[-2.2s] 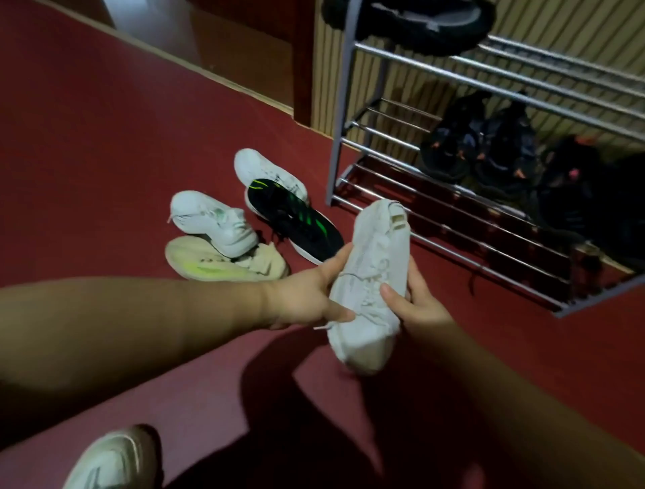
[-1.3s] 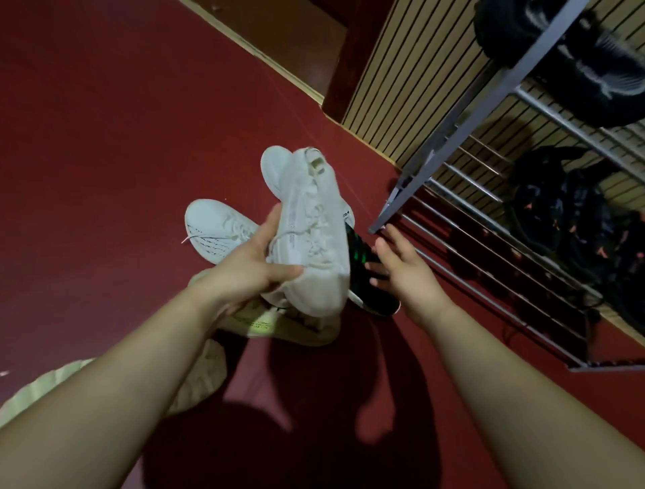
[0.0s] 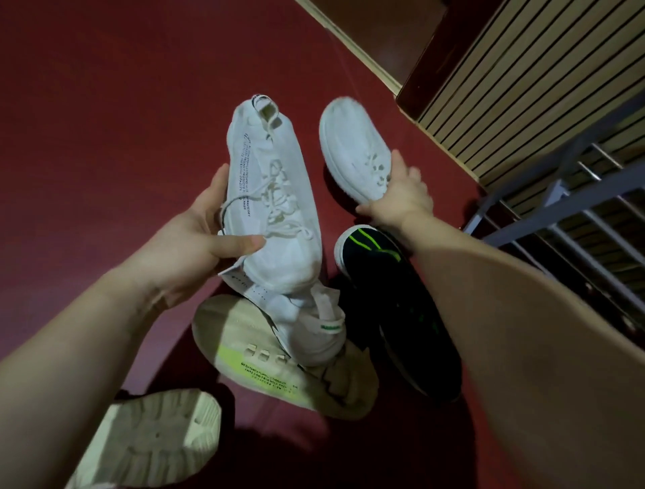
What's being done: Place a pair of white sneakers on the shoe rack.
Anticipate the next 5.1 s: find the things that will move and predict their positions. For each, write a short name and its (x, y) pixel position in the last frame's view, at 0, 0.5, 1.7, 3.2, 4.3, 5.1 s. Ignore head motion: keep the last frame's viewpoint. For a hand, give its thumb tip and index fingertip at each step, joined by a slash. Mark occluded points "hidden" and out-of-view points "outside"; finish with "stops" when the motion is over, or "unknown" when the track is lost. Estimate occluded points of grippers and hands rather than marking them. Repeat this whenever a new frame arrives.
white canvas sneaker with side text: (272, 197) (266, 266) outside outside (530, 290) (537, 285)
white canvas sneaker with side text: (358, 156) (381, 318) (495, 481) (561, 481) (543, 317) (554, 307)
left hand: (264, 251)/(247, 167) (225, 299)/(252, 177) outside/(438, 432) outside/(486, 393) (481, 335)/(468, 275) (476, 321)/(461, 268)
right hand: (356, 207)/(397, 147) (448, 330)/(400, 277) outside outside (499, 368)/(551, 351) (517, 348)/(553, 336)

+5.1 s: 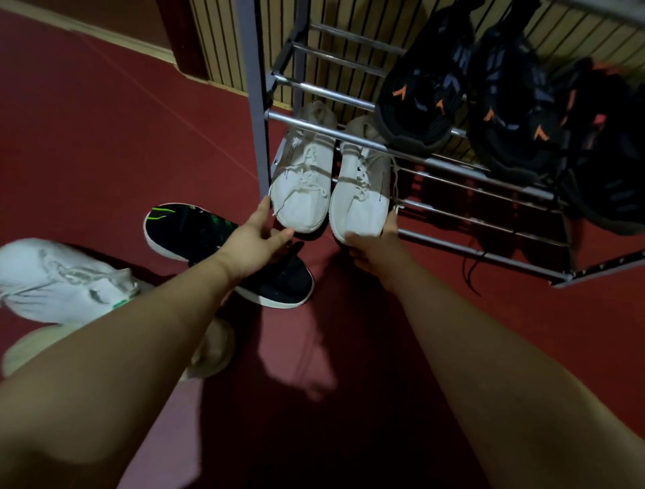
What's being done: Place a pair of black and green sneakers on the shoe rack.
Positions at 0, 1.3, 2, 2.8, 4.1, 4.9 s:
white canvas sneaker with side text: (303, 171) (292, 184) (292, 184) (292, 184) hidden hidden
black and green sneaker: (217, 250) (209, 259) (227, 317) (311, 354) outside outside
left hand: (292, 230)/(268, 192) (193, 358)/(171, 288) (247, 341)/(186, 265) (286, 438)/(293, 279) outside outside
right hand: (344, 234)/(380, 208) (231, 324)/(261, 242) (246, 385)/(310, 293) (313, 389)/(355, 303) outside outside

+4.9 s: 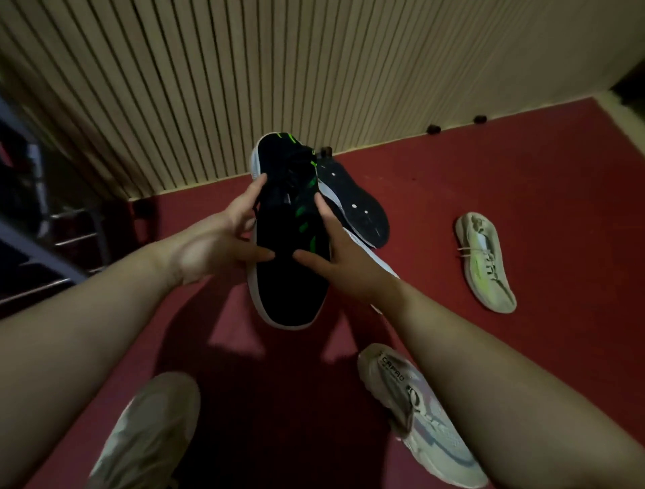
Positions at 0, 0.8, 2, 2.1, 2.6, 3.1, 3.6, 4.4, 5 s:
black and green sneaker: (290, 230) (272, 245) (240, 275) (240, 275) (240, 275) (242, 238) (239, 253) (262, 287) (188, 410)
black and green sneaker with green tongue label: (353, 200) (341, 192) (270, 209) (264, 213) (215, 240) (184, 263) (177, 269) (180, 287) (53, 448)
left hand: (267, 255)/(269, 174) (265, 261)/(258, 211) (255, 236)/(243, 187) (250, 241)/(238, 193) (211, 280)/(196, 228) (182, 308)/(163, 259) (182, 316)/(167, 271) (175, 331)/(158, 275) outside/(39, 402)
right hand: (296, 252)/(316, 195) (337, 226)/(376, 195) (292, 206)/(308, 200) (287, 230)/(309, 187) (260, 251)/(285, 229) (234, 294)/(271, 246) (247, 313)/(269, 258) (246, 315)/(292, 278) (206, 401)/(223, 356)

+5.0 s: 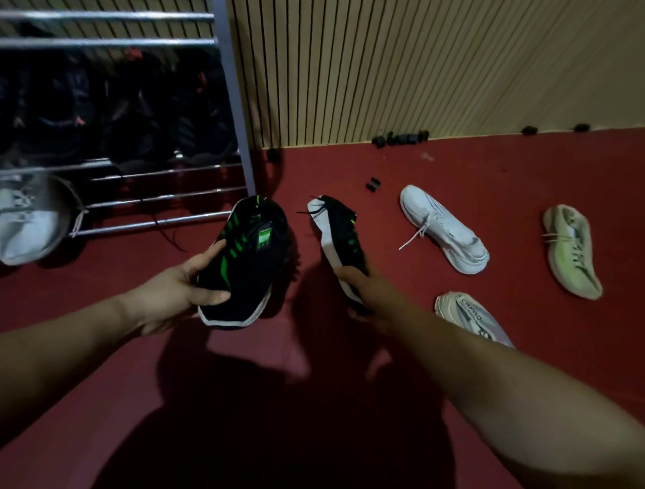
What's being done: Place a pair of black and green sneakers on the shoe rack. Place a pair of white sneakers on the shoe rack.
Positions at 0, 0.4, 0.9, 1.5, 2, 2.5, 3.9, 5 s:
black and green sneaker: (341, 252) (224, 298) (74, 255) (136, 216) (146, 227) (148, 212) stops
black and green sneaker with green tongue label: (245, 262) (143, 295) (23, 267) (91, 228) (91, 232) (94, 217) stops
left hand: (228, 301)/(231, 240) (116, 339)/(132, 269) outside/(2, 251) (92, 265)/(61, 227) (102, 293)/(63, 247) (108, 263)/(69, 229) outside outside
right hand: (334, 270)/(344, 249) (245, 318)/(248, 290) (86, 279)/(135, 240) (126, 252)/(174, 204) (144, 271)/(173, 249) (157, 257)/(172, 221) outside/(80, 274) outside

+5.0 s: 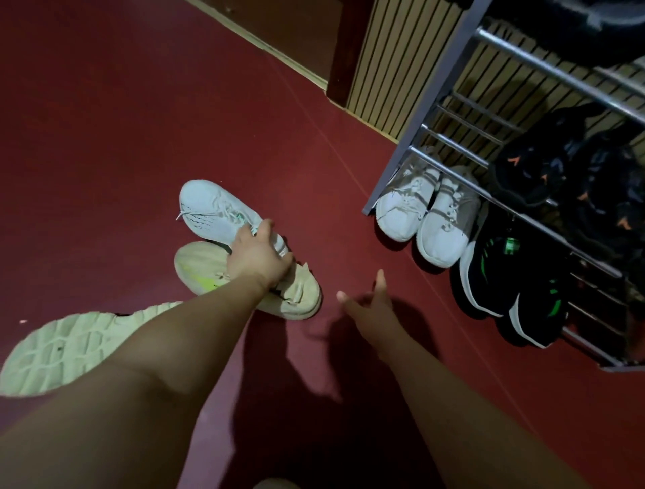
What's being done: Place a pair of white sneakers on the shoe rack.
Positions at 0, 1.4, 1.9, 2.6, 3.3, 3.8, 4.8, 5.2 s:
white knit sneaker with dashed stripes: (227, 219) (327, 345) (378, 379) outside outside outside outside outside
white knit sneaker with dashed stripes: outside outside outside outside outside outside outside (616, 475)
left hand: (290, 250)/(270, 221) (314, 357)/(309, 285) (354, 390)/(373, 322) (609, 478)/(618, 426) outside outside outside outside
right hand: (335, 296)/(379, 270) (340, 365)/(336, 304) (372, 404)/(378, 332) outside/(644, 428) outside outside outside outside

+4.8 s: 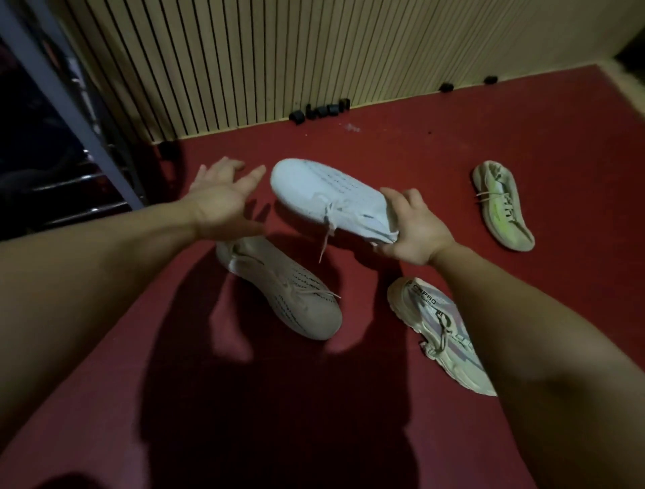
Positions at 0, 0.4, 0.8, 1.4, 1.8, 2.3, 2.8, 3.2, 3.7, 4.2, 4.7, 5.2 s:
white knit sneaker with dashed stripes: (280, 285) (280, 285) (280, 285) (263, 299) (262, 299) (255, 293) (282, 255) (324, 151) outside hidden outside outside
white knit sneaker with dashed stripes: (335, 200) (228, 303) (197, 335) (201, 305) (198, 306) (191, 301) (214, 251) (229, 133) outside hidden outside outside
left hand: (270, 227)/(265, 159) (207, 268)/(230, 229) (153, 354)/(181, 278) (192, 337)/(167, 281) (206, 360)/(179, 306) (203, 363)/(177, 300) (208, 321)/(186, 249) (216, 226)/(195, 122) (111, 7)/outside unknown
right hand: (374, 251)/(382, 187) (312, 279)/(248, 236) (252, 292)/(197, 239) (274, 313)/(310, 287) (265, 337)/(291, 318) (261, 346)/(293, 288) (281, 315)/(317, 260) (317, 229)/(366, 177) outside unknown

